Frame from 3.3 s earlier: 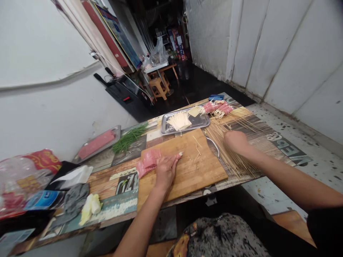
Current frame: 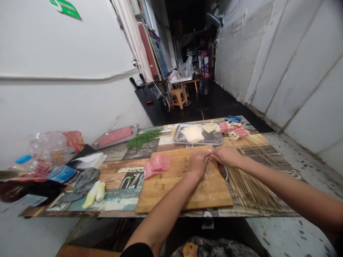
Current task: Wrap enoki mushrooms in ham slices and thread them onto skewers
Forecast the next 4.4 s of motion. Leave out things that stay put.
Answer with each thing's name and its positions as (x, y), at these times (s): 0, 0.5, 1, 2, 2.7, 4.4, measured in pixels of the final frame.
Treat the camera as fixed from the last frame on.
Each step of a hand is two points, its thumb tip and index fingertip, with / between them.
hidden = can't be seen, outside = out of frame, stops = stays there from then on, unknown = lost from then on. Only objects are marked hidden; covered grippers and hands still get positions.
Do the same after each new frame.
pink ham slice: (164, 163) (164, 163) (169, 167) (178, 175) stops
small bunch of enoki mushrooms: hidden hidden hidden (197, 133) (197, 132) (206, 122)
left hand: (210, 156)/(209, 155) (170, 182)/(171, 176) (162, 189)/(165, 183) (167, 179)/(170, 172) (194, 141)/(199, 138) (196, 130)/(194, 131)
right hand: (211, 155)/(215, 155) (172, 159)/(174, 160) unknown

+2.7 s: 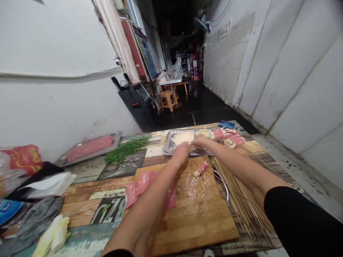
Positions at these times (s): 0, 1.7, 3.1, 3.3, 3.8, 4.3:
pink ham slice: (171, 198) (171, 198) (171, 198) (171, 198) (169, 191) (169, 191)
small bunch of enoki mushrooms: (191, 141) (201, 131) (169, 188) (168, 199) (168, 202) (168, 202)
left hand: (187, 151)/(193, 147) (189, 139)/(188, 140) (168, 187)/(174, 180) (170, 199)/(173, 194) (167, 200)/(172, 198) (169, 209)/(171, 205)
right hand: (192, 145)/(193, 146) (209, 140)/(211, 142) (166, 186)/(167, 186) (166, 194)/(170, 195) (172, 199)/(172, 204) unknown

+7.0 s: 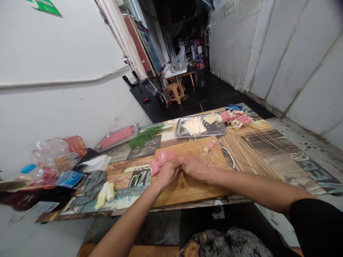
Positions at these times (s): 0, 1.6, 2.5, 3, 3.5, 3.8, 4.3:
small bunch of enoki mushrooms: (181, 165) hidden hidden hidden (185, 156) stops
left hand: (181, 166)/(184, 171) (183, 162)/(182, 168) (184, 160)/(184, 164) (183, 158)/(182, 163) (184, 159)/(185, 160) (187, 157)/(185, 160) (186, 156)/(185, 161)
right hand: (183, 166)/(182, 167) (183, 162)/(183, 163) (183, 160)/(185, 162) (180, 156)/(181, 158) (191, 154)/(193, 155) (227, 152)/(224, 150) (223, 153)/(221, 158)

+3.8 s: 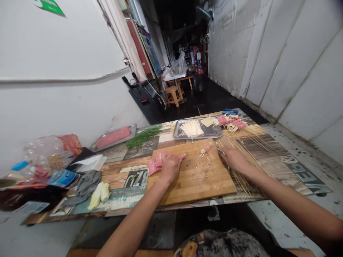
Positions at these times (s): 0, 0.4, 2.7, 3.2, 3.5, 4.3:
ham-wrapped enoki roll: (207, 148) (203, 148) (189, 164) (183, 160) (183, 160) (207, 148)
bamboo skewer: (220, 151) (214, 151) (198, 167) (190, 163) (190, 161) (215, 149)
pink ham slice: (180, 158) (179, 158) hidden (180, 157) (180, 156) (203, 147)
right hand: (223, 154)/(220, 152) (219, 154)/(217, 159) (206, 173)/(203, 174) (198, 167)/(194, 167) (197, 165)/(191, 163) (222, 149)/(221, 153)

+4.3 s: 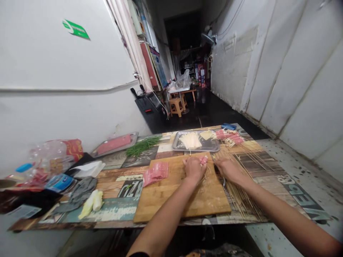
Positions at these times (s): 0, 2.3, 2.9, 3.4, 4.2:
left hand: (206, 162)/(201, 164) (164, 188)/(170, 181) (185, 150)/(189, 148) (188, 144)/(189, 142) (190, 138)/(192, 139)
right hand: (218, 164)/(217, 167) (193, 149)/(193, 151) (192, 147)/(195, 145) (191, 142)/(191, 143) (192, 138)/(193, 140)

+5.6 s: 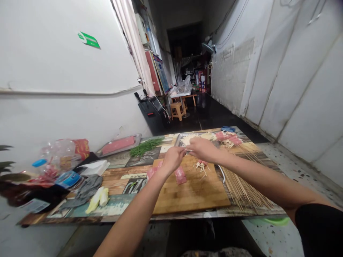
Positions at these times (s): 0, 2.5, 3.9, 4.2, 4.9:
small bunch of enoki mushrooms: (186, 148) (181, 176) (179, 176) stops
left hand: (185, 150)/(185, 158) (181, 181)/(184, 179) (179, 176)/(181, 178) (178, 175)/(180, 176) (180, 176)/(180, 180)
right hand: (189, 150)/(190, 150) (182, 177)/(182, 180) (181, 180)/(180, 181) (179, 178)/(178, 179) (179, 175)/(181, 177)

